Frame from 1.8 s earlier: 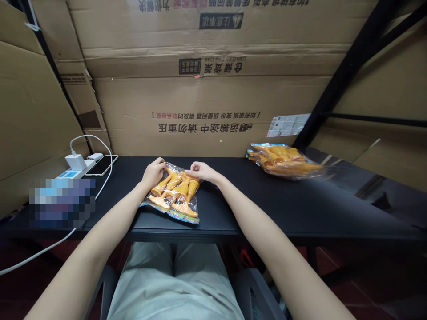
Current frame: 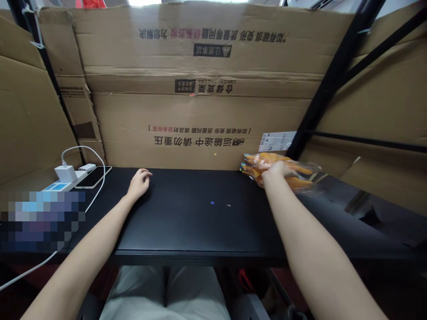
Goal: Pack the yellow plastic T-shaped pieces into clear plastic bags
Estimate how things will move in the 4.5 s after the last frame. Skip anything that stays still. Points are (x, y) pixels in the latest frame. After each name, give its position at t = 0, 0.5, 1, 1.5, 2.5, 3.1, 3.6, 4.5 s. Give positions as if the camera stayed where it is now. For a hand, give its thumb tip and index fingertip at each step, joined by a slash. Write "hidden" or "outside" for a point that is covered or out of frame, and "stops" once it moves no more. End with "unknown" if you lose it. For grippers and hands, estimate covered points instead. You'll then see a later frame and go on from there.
left hand: (147, 177)/(153, 177) (147, 179)/(153, 177) (148, 179)/(153, 177) (150, 182)/(155, 182) (152, 187)/(154, 183) (106, 177)/(89, 169) (112, 175)/(96, 165) (153, 186)/(157, 184)

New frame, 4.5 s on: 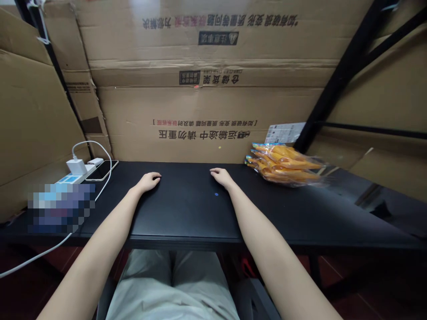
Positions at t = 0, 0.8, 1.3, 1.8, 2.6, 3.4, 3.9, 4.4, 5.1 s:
clear plastic bag with colorful header: (282, 155) (282, 155) (280, 156) (279, 157) (228, 173) (187, 169) stops
left hand: (159, 179)/(162, 177) (159, 178)/(162, 177) (159, 179)/(162, 177) (159, 179)/(162, 177) (159, 179)/(162, 177) (159, 180)/(162, 169) (163, 176)/(164, 179) (173, 177)/(175, 179) (167, 179)/(170, 170)
right hand: (213, 172)/(209, 170) (280, 155)/(266, 154) unknown

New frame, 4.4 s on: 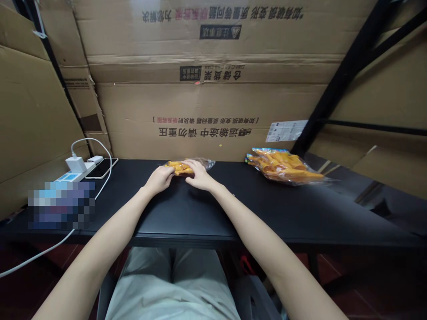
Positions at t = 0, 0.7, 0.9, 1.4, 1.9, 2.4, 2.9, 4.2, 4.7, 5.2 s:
clear plastic bag with colorful header: (187, 167) (187, 169) (186, 169) (184, 168) (185, 167) (191, 158) (196, 157) (172, 162) (168, 166) (169, 152)
left hand: (173, 175)/(176, 177) (167, 178)/(170, 168) (165, 175)/(170, 174) (173, 178)/(172, 171) (172, 173)/(173, 176) (183, 152)/(182, 152) (188, 152)/(188, 158) (157, 157)/(158, 161) (152, 162)/(151, 159) (150, 158)/(148, 152)
right hand: (185, 179)/(180, 165) (184, 175)/(176, 176) (187, 171)/(181, 172) (201, 165)/(200, 169) (196, 171)/(193, 167) (207, 150)/(205, 152) (211, 146)/(208, 147) (185, 163)/(185, 171) (187, 168)/(190, 173) (196, 164)/(192, 166)

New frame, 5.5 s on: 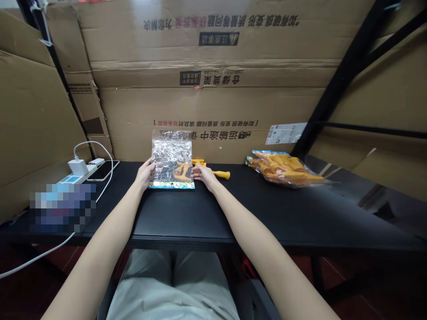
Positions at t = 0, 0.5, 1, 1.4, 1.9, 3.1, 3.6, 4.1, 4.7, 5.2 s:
clear plastic bag with colorful header: (172, 161) (179, 169) (174, 174) (182, 168) (185, 155) (102, 154) (101, 155) (106, 158) (110, 155) (110, 158)
left hand: (157, 163)/(154, 156) (163, 163)/(163, 167) (156, 161)/(157, 168) (164, 169)/(163, 160) (179, 175)/(191, 165) (121, 174)/(123, 167) (123, 173)/(120, 167) (125, 175)/(128, 170) (127, 173)/(128, 166) (130, 172)/(132, 169)

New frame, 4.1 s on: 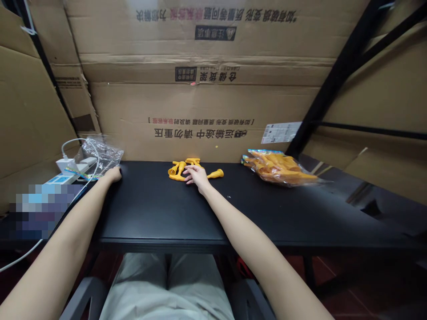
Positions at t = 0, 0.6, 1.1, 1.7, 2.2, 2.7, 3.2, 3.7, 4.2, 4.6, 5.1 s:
clear plastic bag with colorful header: (97, 157) (102, 154) (102, 157) (106, 159) (115, 167) stops
clear plastic bag with colorful header: (277, 164) (277, 164) (277, 164) (277, 164) (277, 164) (277, 164) (277, 164) (278, 164) (264, 164) (250, 164) (204, 167)
left hand: (118, 175)/(121, 169) (120, 173)/(122, 165) (123, 171)/(125, 168) (130, 168)/(130, 166) (144, 169)/(144, 165) (153, 177)/(152, 172) (154, 178)/(154, 173) (154, 178)/(153, 173) (154, 178)/(153, 173) (154, 178)/(154, 173) (167, 181)/(165, 167)
right hand: (187, 169)/(185, 168) (187, 170)/(184, 168) (192, 166)/(189, 164) (261, 166)/(252, 166) (277, 170)/(264, 172) (273, 168)/(259, 167) (272, 164)/(261, 160) (277, 168)/(263, 158) unknown

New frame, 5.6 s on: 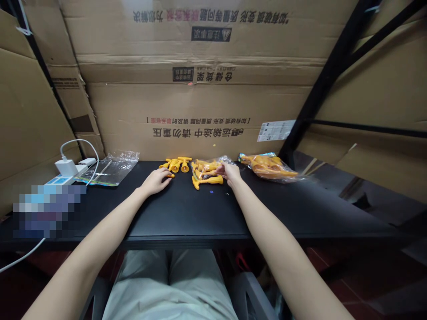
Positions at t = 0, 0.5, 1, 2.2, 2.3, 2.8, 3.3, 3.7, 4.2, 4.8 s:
clear plastic bag with colorful header: (209, 168) (213, 167) (214, 166) (215, 168) (215, 168) (217, 166) (202, 160) (174, 151) (175, 154) (179, 149)
yellow plastic T-shaped piece: (209, 180) (211, 186) (191, 173) (166, 170) (166, 170) (168, 169) hidden hidden hidden hidden
left hand: (171, 179)/(174, 177) (200, 189)/(202, 182) (182, 175)/(180, 175) (169, 173)/(165, 163) (168, 174)/(165, 163) (174, 171)/(171, 159) (183, 165)/(186, 158) (160, 148)/(161, 150) (161, 145)/(162, 148) (167, 146)/(163, 138)
right hand: (221, 163)/(219, 164) (221, 169)/(219, 175) (222, 167)/(223, 172) (225, 164)/(228, 163) (224, 165)/(227, 163) (229, 162)/(232, 162) (210, 152)/(208, 153) (190, 147)/(186, 147) (184, 162)/(184, 152) (189, 141)/(190, 144)

